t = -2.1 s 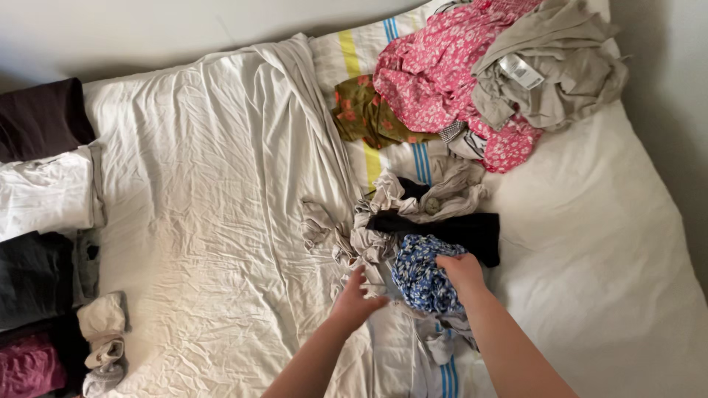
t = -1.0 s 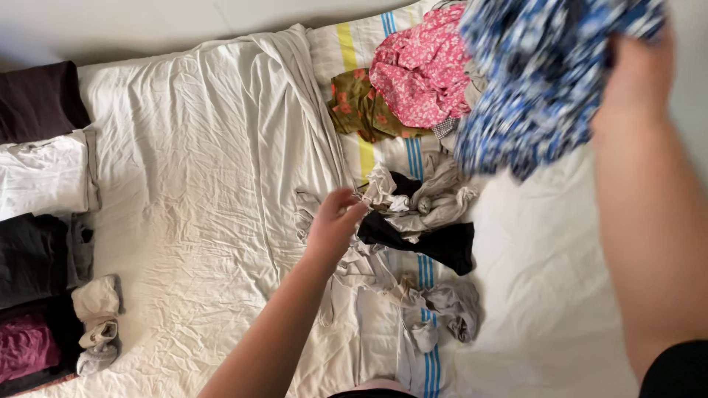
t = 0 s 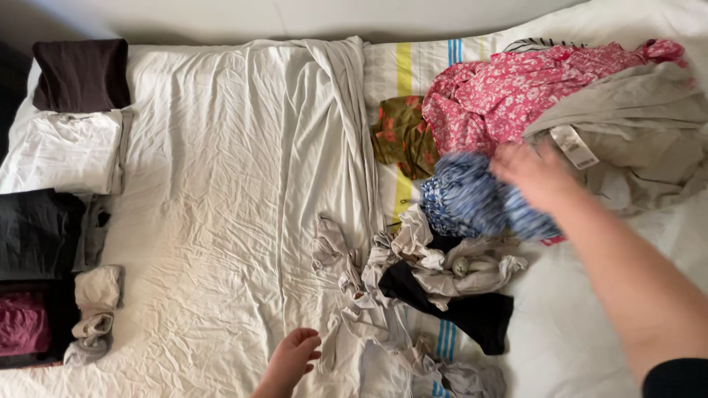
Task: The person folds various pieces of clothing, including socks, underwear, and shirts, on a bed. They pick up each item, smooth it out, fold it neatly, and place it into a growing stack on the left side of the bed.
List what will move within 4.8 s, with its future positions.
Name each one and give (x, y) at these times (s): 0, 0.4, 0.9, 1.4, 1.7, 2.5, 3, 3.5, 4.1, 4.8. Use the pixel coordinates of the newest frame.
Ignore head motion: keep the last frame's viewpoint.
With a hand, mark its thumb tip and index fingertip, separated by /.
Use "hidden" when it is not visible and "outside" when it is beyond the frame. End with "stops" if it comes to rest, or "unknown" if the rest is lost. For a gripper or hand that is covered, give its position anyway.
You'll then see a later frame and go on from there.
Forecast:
blue floral garment: (481, 199) (468, 209) (611, 58) (596, 107) (626, 113) stops
light beige underwear: (478, 250) (478, 250) (478, 250) (478, 250) (478, 250) (404, 293) (273, 396) outside (235, 351) outside
left hand: (316, 340)/(318, 337) (318, 328)/(318, 327) (326, 317)/(323, 310) (416, 285)/(414, 267) (400, 299)/(408, 273) (358, 317)/(361, 300) outside outside outside/(24, 363) outside
right hand: (522, 177)/(494, 165) (473, 222)/(483, 195) (663, 80)/(671, 56) (638, 154)/(658, 118) (519, 228)/(510, 223) (396, 331)/(390, 314) outside outside outside outside

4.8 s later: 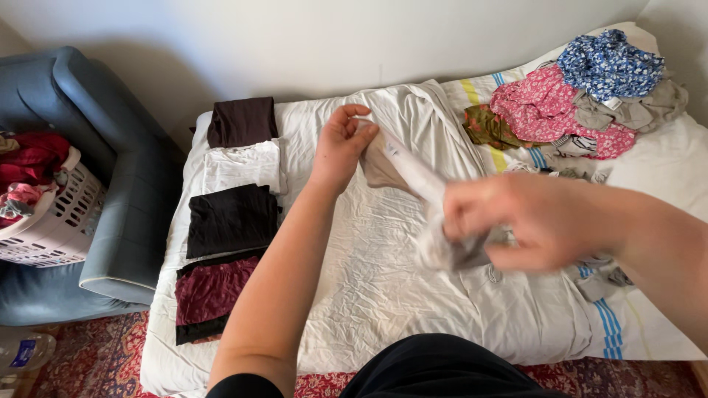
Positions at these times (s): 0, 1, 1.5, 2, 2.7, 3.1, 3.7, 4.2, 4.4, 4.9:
light beige underwear: (415, 188) (442, 133) (484, 157) (407, 189) (337, 229) (284, 259) (289, 269) (274, 255) (276, 254) (278, 259)
left hand: (374, 128)/(369, 114) (383, 185)/(369, 172) (396, 183)/(404, 180) (396, 212)/(400, 207) (329, 247)/(333, 233) (292, 279)/(295, 275) (294, 289)/(300, 296) (294, 289)/(291, 300) (299, 286)/(292, 298) (343, 274)/(348, 277)
right hand: (488, 252)/(460, 256) (467, 99)/(453, 96) (539, 127)/(533, 114) (435, 176)/(425, 164) (345, 217)/(343, 220) (333, 222)/(335, 224) (371, 269)/(372, 274) (289, 272)/(273, 268) (288, 270)/(274, 264) (406, 275)/(408, 269)

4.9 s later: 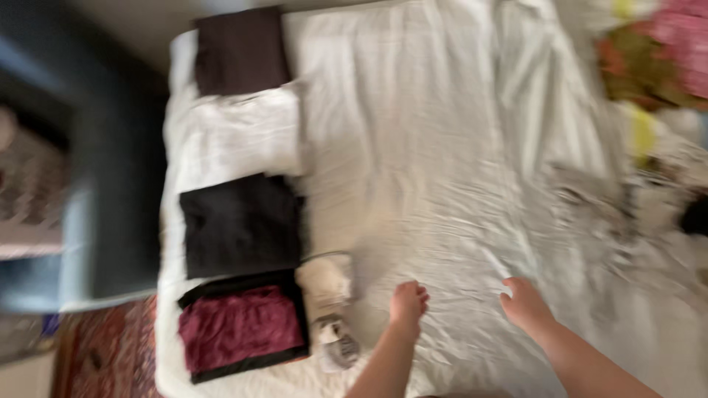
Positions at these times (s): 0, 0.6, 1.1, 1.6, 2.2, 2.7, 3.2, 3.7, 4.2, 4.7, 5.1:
rolled gray socks: outside outside outside (487, 347) (314, 359) (328, 357) (313, 370) (300, 382) stops
off-white ankle sock: (330, 328) (330, 328) (330, 328) (330, 328) (330, 328) (330, 328) (352, 325) outside outside outside outside
left hand: (415, 283)/(420, 283) (528, 302)/(522, 300) (605, 330)/(587, 321) (455, 338)/(447, 335) (306, 363)/(302, 363) (330, 355)/(312, 349) (325, 325)/(322, 328) (584, 339)/(577, 326) (661, 334)/(676, 318) (689, 323)/(676, 294) (675, 315)/(652, 305)
right hand: (503, 293)/(504, 279) (663, 366)/(661, 359) outside (538, 330)/(532, 315) (493, 349)/(492, 346) (502, 351)/(500, 350) (573, 374)/(569, 374) (618, 355)/(641, 313) outside/(693, 297) outside outside/(694, 280)

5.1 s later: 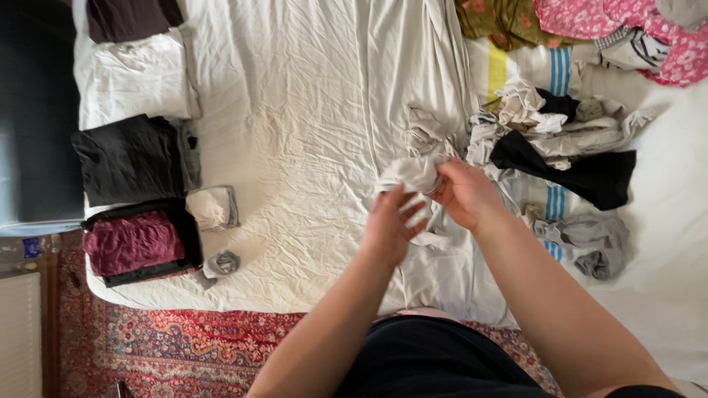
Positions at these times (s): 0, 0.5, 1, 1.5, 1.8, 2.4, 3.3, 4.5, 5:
off-white ankle sock: (412, 175) (365, 186) (348, 126) (409, 133) (422, 145) (460, 186) (388, 197) (284, 232) (208, 216)
off-white sock with brown patch: (431, 239) (431, 239) (441, 212) (456, 199) (480, 198) (451, 169) (477, 199) hidden hidden
off-white sock with brown patch: hidden hidden hidden hidden hidden hidden (469, 162) (369, 195) (324, 191)
left hand: (398, 186)/(403, 184) (346, 196)/(356, 191) (343, 145)/(351, 153) (400, 143)/(399, 159) (389, 174)/(383, 184) (464, 196)/(462, 201) (385, 199)/(386, 203) (341, 229)/(374, 212) (298, 208)/(317, 200)
right hand: (443, 164)/(431, 161) (445, 206)/(443, 211) (445, 210)/(446, 206) (438, 184)/(432, 164) (471, 158)/(467, 149) (457, 166)/(453, 156) (485, 170)/(480, 167) (363, 221)/(356, 162) (350, 197)/(352, 157)

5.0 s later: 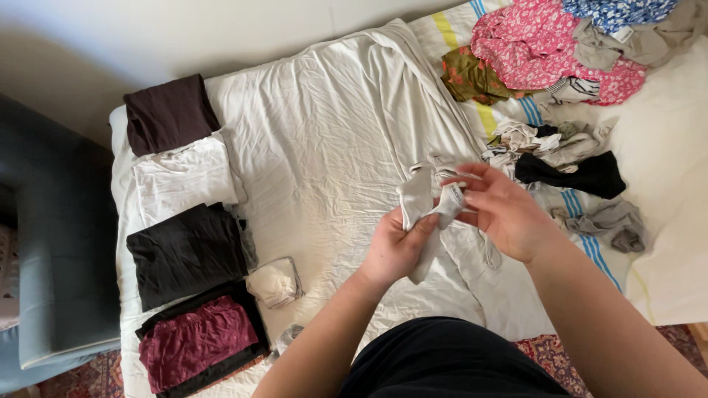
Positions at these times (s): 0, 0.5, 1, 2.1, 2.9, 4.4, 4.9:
off-white ankle sock: (418, 210) (420, 194) (441, 207) (447, 255) (438, 208) (375, 280) (284, 346)
off-white sock with brown patch: (449, 203) (465, 207) (466, 219) (461, 228) (443, 208) (375, 280) (284, 346)
left hand: (436, 219)/(442, 213) (421, 199)/(436, 196) (438, 208)/(439, 199) (459, 236)/(470, 224) (438, 228)/(423, 186) (355, 277)/(370, 271) (285, 336)/(286, 343)
right hand: (474, 200)/(463, 175) (477, 205)/(469, 182) (473, 195)/(471, 180) (473, 190)/(453, 189) (444, 206)/(448, 205) (362, 257)/(364, 264) (376, 275)/(377, 281)

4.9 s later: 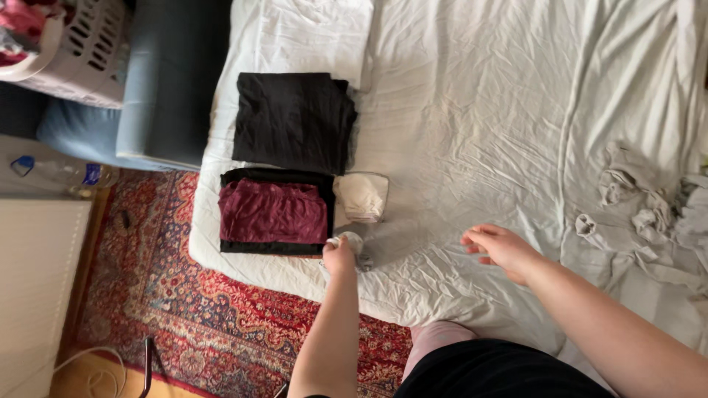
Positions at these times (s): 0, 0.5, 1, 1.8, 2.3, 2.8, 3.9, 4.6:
left hand: (343, 233)/(340, 238) (406, 229)/(401, 225) (455, 254)/(453, 252) outside outside outside outside outside
right hand: (471, 234)/(467, 240) (583, 280)/(578, 281) (701, 259)/outside outside outside outside outside outside

